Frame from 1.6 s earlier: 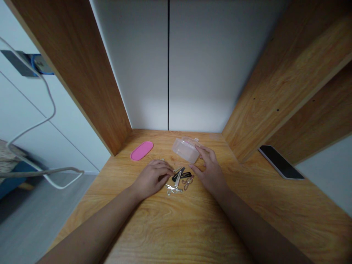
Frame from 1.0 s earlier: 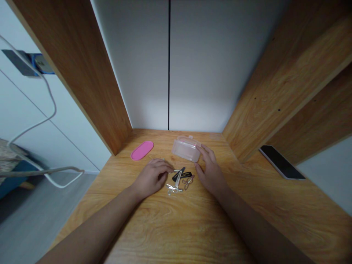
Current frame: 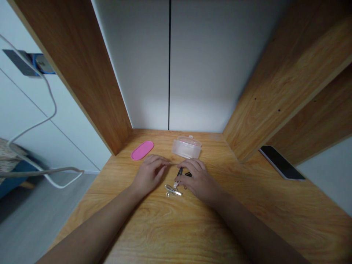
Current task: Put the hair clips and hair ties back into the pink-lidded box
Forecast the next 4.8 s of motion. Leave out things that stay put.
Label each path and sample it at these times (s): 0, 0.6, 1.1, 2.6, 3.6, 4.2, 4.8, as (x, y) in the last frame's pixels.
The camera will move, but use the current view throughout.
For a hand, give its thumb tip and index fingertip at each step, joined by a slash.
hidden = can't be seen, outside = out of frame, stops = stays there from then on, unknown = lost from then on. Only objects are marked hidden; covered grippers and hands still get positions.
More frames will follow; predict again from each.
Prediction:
cream snap hair clip: (178, 181) (178, 173) (178, 174) (183, 167) (187, 165) (183, 162) (187, 163)
left hand: (167, 166)/(171, 165) (175, 175)/(173, 169) (176, 177)/(175, 165) (178, 174)/(177, 174) stops
right hand: (179, 181)/(177, 180) (182, 175)/(179, 171) (181, 178)/(179, 177) (181, 172)/(182, 164) (185, 165)/(185, 171) (183, 167)/(182, 170) (181, 172)/(183, 175)

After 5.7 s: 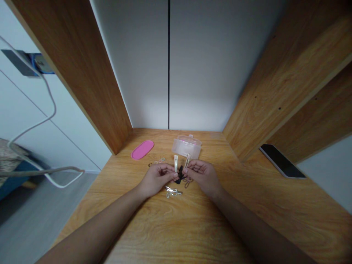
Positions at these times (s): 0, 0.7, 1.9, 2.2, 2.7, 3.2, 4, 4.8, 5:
cream snap hair clip: (187, 161) (182, 163) (179, 163) (179, 163) (181, 162) (182, 163) (182, 164) stops
right hand: (183, 169)/(186, 171) (178, 176)/(180, 176) (180, 173)/(180, 176) (180, 172)/(180, 176) (181, 171)/(181, 173) (180, 172)/(182, 173) (180, 172)/(181, 175) stops

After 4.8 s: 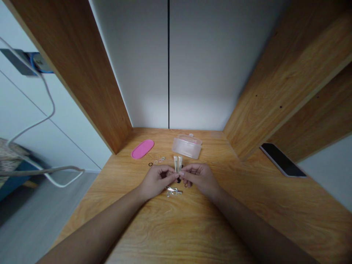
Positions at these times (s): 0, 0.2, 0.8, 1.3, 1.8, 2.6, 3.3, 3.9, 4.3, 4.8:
clear plastic box with hinged lid and pink handle: (187, 147) (187, 147) (187, 147) (187, 147) (187, 147) (187, 147) (177, 153) (182, 154) stops
cream snap hair clip: (176, 164) (175, 164) (177, 167) (179, 170) (191, 157) (202, 148) (186, 164) (186, 157) (183, 165) hidden
cream snap hair clip: (180, 164) (180, 164) (179, 166) (182, 168) (195, 157) (205, 147) (188, 166) (187, 159) (185, 167) hidden
left hand: (180, 175)/(179, 179) (180, 176)/(179, 179) (180, 178)/(177, 182) (181, 182)/(178, 185) (180, 179)/(180, 182) (181, 178)/(180, 180) (168, 163)/(168, 154) (174, 168)/(177, 166) (174, 169)/(178, 166) (170, 165)/(172, 157)
right hand: (179, 173)/(179, 175) (179, 173)/(179, 175) (178, 173)/(179, 172) (176, 178)/(181, 177) (188, 161)/(192, 165) (208, 149)/(203, 151) (192, 161)/(189, 164) (191, 159)/(186, 157) (189, 161)/(187, 156) (187, 166)/(184, 163)

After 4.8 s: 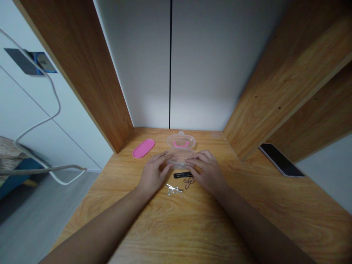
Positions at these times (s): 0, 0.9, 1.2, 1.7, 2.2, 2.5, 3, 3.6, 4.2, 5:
black snap hair clip: (180, 175) (180, 175) (183, 177) (181, 176) (176, 168) (173, 167) (175, 165) (172, 157) (170, 156) (176, 158)
black snap hair clip: (188, 175) (188, 175) (187, 176) (184, 176) (183, 177) (184, 173) (185, 165) (190, 156) (184, 156) (186, 158)
left hand: (171, 164)/(173, 156) (179, 181)/(181, 174) (178, 179)/(181, 178) (177, 175)/(178, 177) (180, 174)/(177, 170) (176, 169)/(176, 170) (177, 170)/(180, 168) (177, 168)/(178, 173) (176, 167)/(177, 173) (179, 170)/(177, 175)
right hand: (188, 165)/(185, 162) (192, 162)/(189, 158) (189, 174)/(186, 174) (186, 179)/(180, 175) (182, 176)/(177, 166) (187, 171)/(185, 171) (189, 179)/(182, 167) (186, 166)/(191, 161) (182, 168)/(182, 172) (182, 170)/(184, 173)

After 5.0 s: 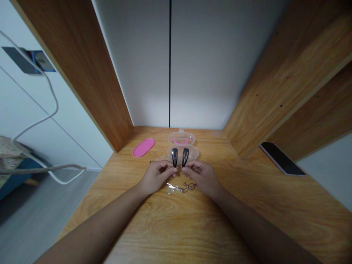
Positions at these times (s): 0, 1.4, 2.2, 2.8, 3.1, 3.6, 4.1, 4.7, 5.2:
black snap hair clip: (175, 157) (175, 157) (179, 162) (184, 169) (185, 169) (186, 168) (184, 167) (181, 169) (180, 169)
black snap hair clip: (185, 157) (184, 158) (183, 162) (185, 169) (187, 169) (187, 167) (185, 167) (183, 169) (182, 169)
left hand: (179, 169)/(177, 174) (178, 170)/(177, 176) (178, 172)/(178, 177) (177, 174)/(180, 177) (178, 174)/(178, 177) (180, 178)/(182, 178) (176, 173)/(176, 177) (174, 172)/(173, 176) (173, 170)/(171, 175)
right hand: (182, 169)/(184, 172) (181, 171)/(182, 174) (179, 172)/(181, 177) (180, 174)/(183, 176) (181, 174)/(183, 167) (187, 166)/(186, 170) (186, 166)/(187, 171) (185, 167)/(187, 173) (184, 171)/(183, 162)

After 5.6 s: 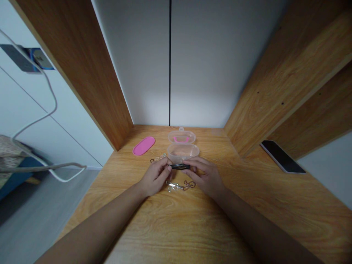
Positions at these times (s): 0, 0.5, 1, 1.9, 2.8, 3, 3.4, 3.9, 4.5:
left hand: (173, 167)/(171, 174) (175, 168)/(176, 162) (174, 167)/(177, 162) (173, 166)/(176, 163) (177, 168)/(178, 169) (175, 168)/(176, 170) (175, 167)/(174, 171) (172, 165)/(173, 172) (171, 164)/(170, 173)
right hand: (184, 171)/(181, 163) (185, 168)/(183, 161) (186, 168)/(184, 160) (192, 164)/(187, 163) (192, 165)/(187, 162) (191, 165)/(186, 160) (187, 167)/(185, 161) (186, 169)/(184, 161) (190, 167)/(184, 166)

